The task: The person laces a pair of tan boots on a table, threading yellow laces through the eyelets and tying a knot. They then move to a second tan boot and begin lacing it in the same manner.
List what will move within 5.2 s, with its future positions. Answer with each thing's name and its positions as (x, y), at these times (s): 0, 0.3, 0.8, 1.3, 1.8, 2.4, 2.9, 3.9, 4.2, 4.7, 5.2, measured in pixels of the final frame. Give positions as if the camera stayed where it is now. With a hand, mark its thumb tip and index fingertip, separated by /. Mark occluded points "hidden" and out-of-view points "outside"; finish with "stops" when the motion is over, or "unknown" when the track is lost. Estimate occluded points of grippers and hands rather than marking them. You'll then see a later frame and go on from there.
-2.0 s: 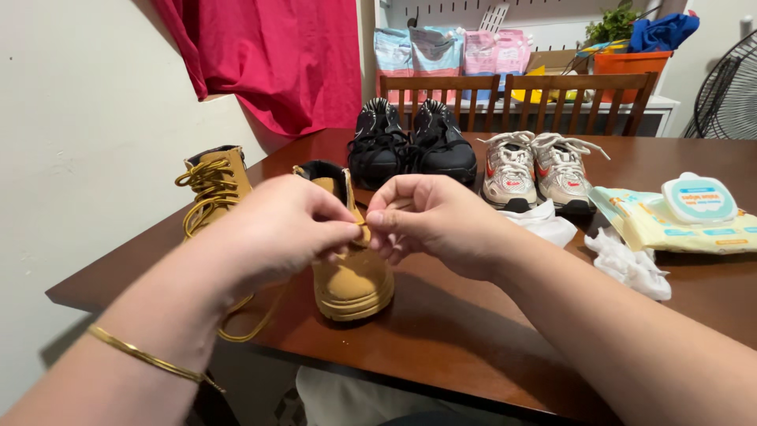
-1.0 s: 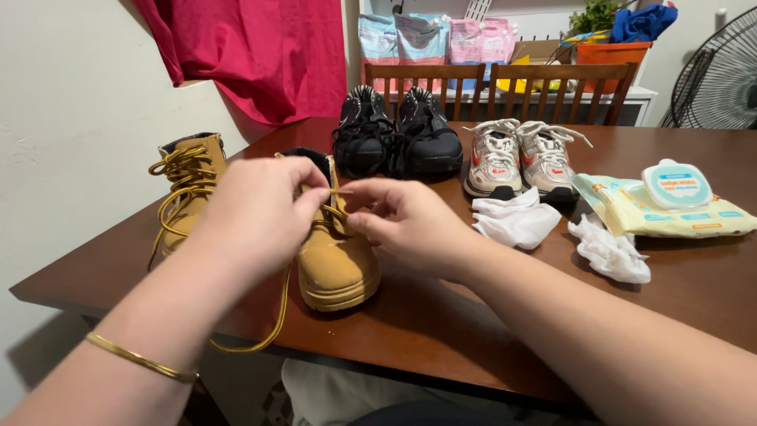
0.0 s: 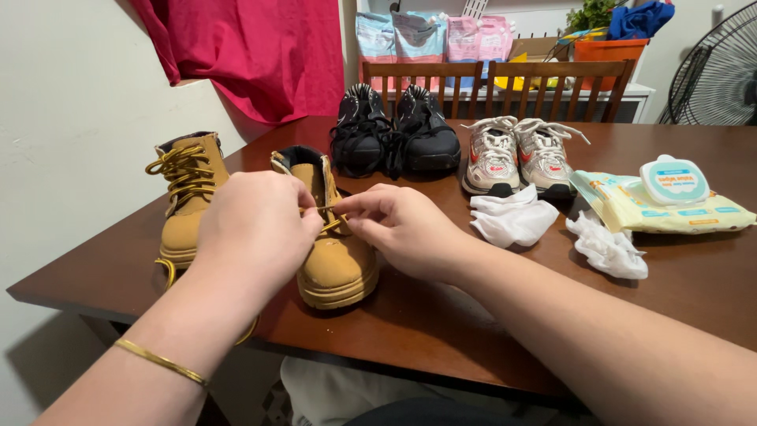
yellow boot lace: (331, 218) (334, 216) (335, 222) (334, 234) (341, 233) (342, 230) (347, 210) (343, 213) (336, 220) (320, 214) (319, 211)
left hand: (309, 214)/(308, 213) (324, 208)/(325, 202) (331, 208)/(334, 204) (333, 206)/(338, 205) (332, 216)/(326, 218) (335, 205)/(334, 205) (328, 206)/(330, 203) (298, 179)/(302, 181) (246, 194)/(249, 172) (261, 217)/(264, 234) (227, 184)/(232, 198)
right hand: (352, 225)/(338, 215) (350, 222)/(339, 213) (342, 213)/(344, 211) (340, 219)/(345, 214) (349, 219)/(344, 213) (351, 202)/(347, 206) (414, 170)/(413, 172) (465, 137)/(464, 145) (461, 149)/(460, 138) (373, 204)/(379, 202) (408, 191)/(412, 196)

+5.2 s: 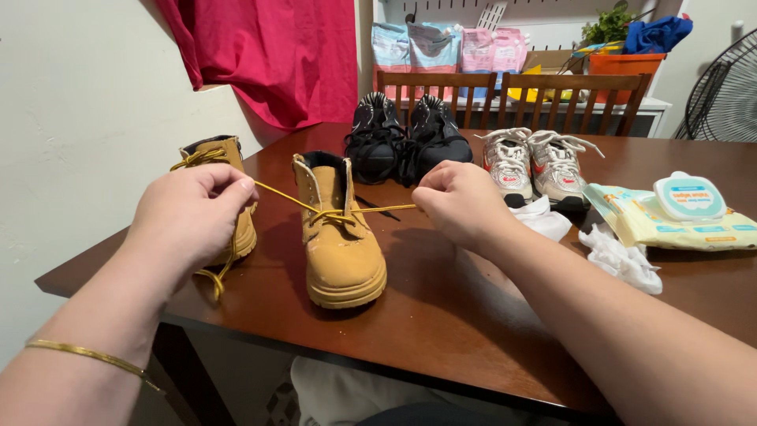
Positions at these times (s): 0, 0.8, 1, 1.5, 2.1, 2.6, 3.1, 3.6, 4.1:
yellow boot lace: (335, 214) (324, 213) (315, 222) (329, 204) (326, 196) (326, 197) (342, 221) (351, 220) (346, 207)
left hand: (247, 185)/(251, 199) (318, 199)/(318, 221) (321, 199)/(323, 227) (300, 200)/(305, 214) (209, 191)/(210, 189) (191, 168)/(185, 167) (341, 210)/(339, 205) (345, 211)/(345, 204) (318, 195)/(313, 195)
right hand: (423, 197)/(426, 202) (343, 243)/(324, 181) (334, 230)/(318, 199) (352, 212)/(354, 224) (386, 207)/(390, 215) (388, 211)/(391, 219) (357, 211)/(353, 200) (359, 216)/(354, 212) (384, 198)/(385, 198)

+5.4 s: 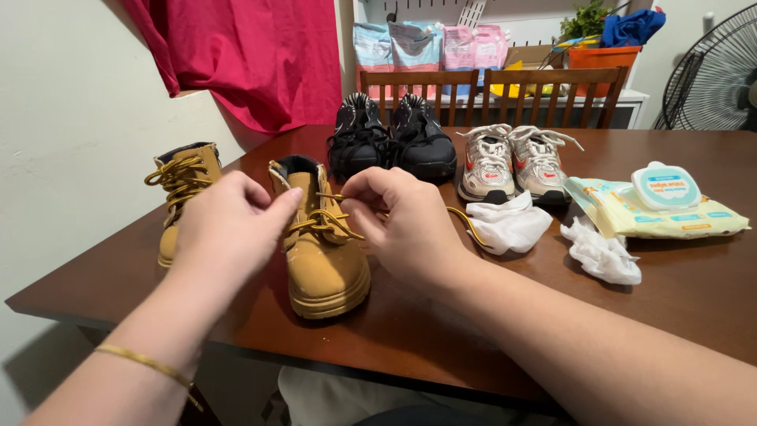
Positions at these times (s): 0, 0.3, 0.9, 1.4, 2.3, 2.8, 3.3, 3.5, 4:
tan boot: (322, 244) (323, 244) (330, 255) (321, 261) (334, 263) (327, 259) (329, 254) (332, 251) (344, 248)
yellow boot lace: (324, 220) (327, 220) (331, 228) (310, 231) (321, 233) (310, 226) (300, 223) (310, 226) (317, 223)
left hand: (299, 194)/(261, 210) (305, 203)/(269, 212) (296, 203)/(287, 224) (297, 200)/(298, 218) (310, 225)/(300, 228) (278, 218)/(276, 217) (176, 197)/(170, 198) (262, 227)/(261, 200) (257, 208)/(252, 200)
right hand: (347, 207)/(347, 195) (346, 206)/(342, 192) (351, 189)/(344, 177) (325, 218)/(324, 209) (327, 226)/(326, 215) (320, 224)/(320, 211) (327, 220)/(330, 214) (333, 212)/(333, 212) (357, 208)/(332, 209)

